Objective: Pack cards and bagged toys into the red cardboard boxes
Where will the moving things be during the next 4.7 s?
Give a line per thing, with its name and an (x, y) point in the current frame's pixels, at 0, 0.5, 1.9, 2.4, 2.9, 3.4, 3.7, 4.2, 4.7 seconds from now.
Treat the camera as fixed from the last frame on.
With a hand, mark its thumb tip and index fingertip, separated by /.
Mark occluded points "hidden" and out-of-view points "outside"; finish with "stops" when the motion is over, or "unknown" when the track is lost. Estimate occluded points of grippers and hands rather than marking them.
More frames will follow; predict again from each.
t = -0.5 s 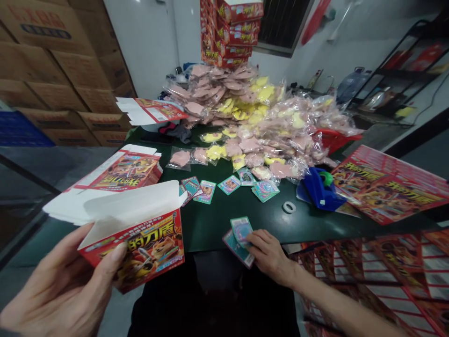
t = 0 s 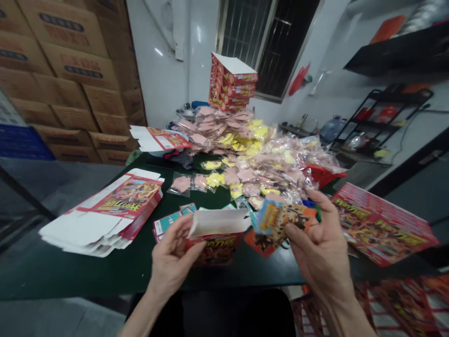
red printed cardboard box: (216, 242) (220, 245) (218, 245) (210, 233) (216, 238) (218, 240) (218, 241) stops
bunch of colorful trading cards: (277, 226) (240, 221) (214, 235) hidden hidden hidden hidden hidden hidden
left hand: (201, 241)/(190, 218) (205, 253)/(196, 221) (206, 253)/(198, 222) (203, 246)/(199, 225) (197, 231)/(200, 226) (197, 225)/(199, 224) (196, 229)/(202, 226) (205, 225)/(205, 222) (211, 222)/(210, 222)
right hand: (285, 221)/(302, 193) (255, 230)/(250, 224) (238, 236)/(215, 235) (216, 245)/(212, 234) (246, 232)/(254, 222) (247, 238)/(245, 229) (242, 247)/(237, 233) (241, 233)/(236, 230) (241, 239)/(237, 234)

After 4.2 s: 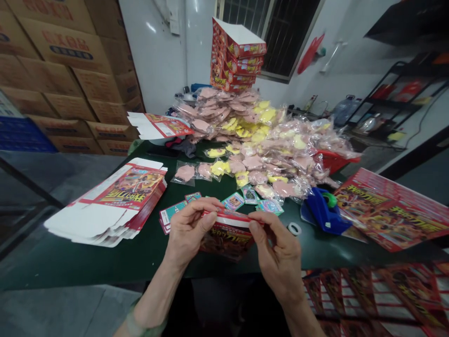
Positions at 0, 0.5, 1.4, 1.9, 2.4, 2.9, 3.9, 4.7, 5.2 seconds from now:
red printed cardboard box: (227, 235) (228, 233) (234, 242) (230, 230) (232, 229) (228, 230) (235, 232) (237, 237) (238, 227)
left hand: (215, 216)/(215, 212) (221, 212)/(220, 212) (217, 253)/(221, 232) (231, 241)/(230, 223) (226, 231)/(229, 221) (227, 230)/(226, 220) (227, 232)/(230, 223) (231, 244)/(243, 237) (236, 226)/(237, 215)
right hand: (254, 224)/(249, 220) (254, 229)/(250, 224) (255, 258)/(252, 239) (248, 249)/(258, 230) (258, 241)/(258, 227) (350, 202)/(347, 205) (335, 226)/(332, 233) (243, 242)/(244, 266) (227, 240)/(231, 259)

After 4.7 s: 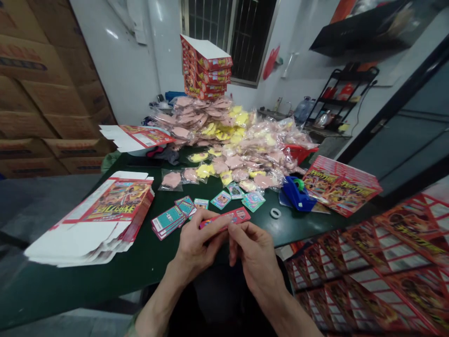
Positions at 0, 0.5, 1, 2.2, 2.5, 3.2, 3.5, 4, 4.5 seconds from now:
red printed cardboard box: (226, 223) (225, 216) (323, 237) outside (418, 155) (394, 149) (389, 157) (389, 173) (367, 167)
left hand: (222, 231)/(230, 220) (224, 215)/(224, 206) (303, 232)/(320, 213) (359, 182)/(358, 177) (355, 185)/(359, 179) (355, 183)/(360, 178) (355, 183)/(359, 179) (353, 181)/(354, 180) (351, 182)/(353, 180)
right hand: (230, 224)/(234, 244) (219, 231)/(224, 247) (325, 250)/(318, 227) outside (436, 158)/outside (419, 147)/(417, 140) (406, 154)/(405, 148) (407, 175)/(405, 169) (381, 168)/(377, 162)

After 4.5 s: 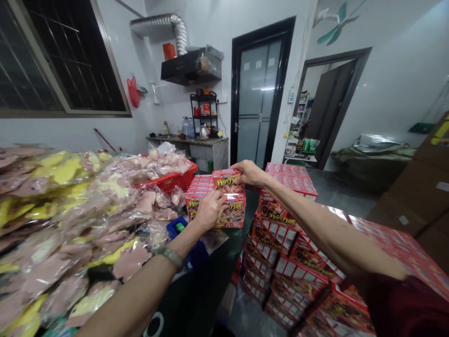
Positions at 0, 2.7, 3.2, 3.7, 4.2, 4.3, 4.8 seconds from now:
clear plastic bag: hidden hidden outside outside outside (112, 321) (216, 165)

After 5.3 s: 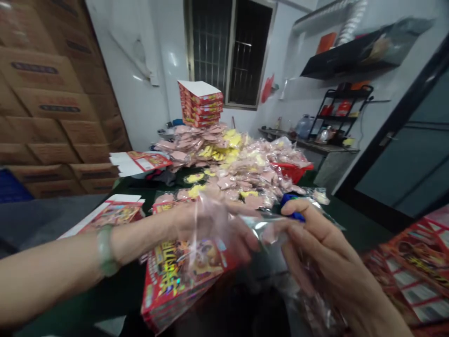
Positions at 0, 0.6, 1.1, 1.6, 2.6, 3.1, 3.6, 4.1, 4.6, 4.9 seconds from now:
block of packed red boxes: (188, 267) (198, 246) (201, 238) (201, 238) (196, 236) (191, 220) stops
clear plastic bag: (263, 248) (220, 325) hidden (205, 286) (186, 250) (175, 256) (185, 258) (163, 259) (160, 254) (159, 255)
stack of long teal cards: (159, 242) (159, 242) (148, 295) (144, 277) (130, 294) stops
right hand: (296, 229)/(290, 227) (233, 243)/(235, 242) (305, 233)/(303, 220) (289, 250)/(293, 230) (235, 226)/(231, 214) (176, 229)/(184, 213) (179, 236)/(184, 238) (186, 222)/(179, 227) (183, 232)/(172, 232) (182, 232)/(172, 234)

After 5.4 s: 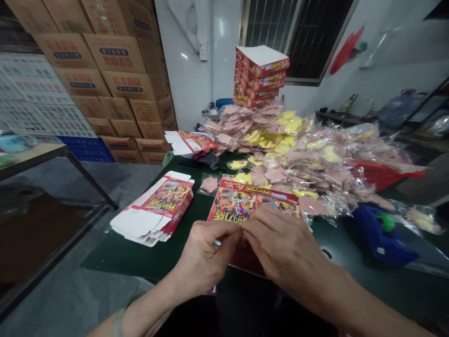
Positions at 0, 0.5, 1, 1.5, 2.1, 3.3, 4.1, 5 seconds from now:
clear plastic bag: (228, 257) (188, 257) (191, 258) (204, 263) (205, 263) stops
left hand: (240, 233)/(244, 249) (242, 239)/(244, 255) (246, 242)/(246, 257) (245, 231)/(248, 242) (243, 230)/(239, 247) (245, 225)/(247, 240) (243, 222)/(248, 229) (243, 221)/(241, 238)
right hand: (252, 230)/(248, 240) (258, 224)/(256, 236) (250, 244)/(257, 243) (253, 228)/(248, 235) (257, 224)/(257, 236) (255, 218)/(254, 228) (249, 218)/(243, 227) (257, 216)/(258, 225)

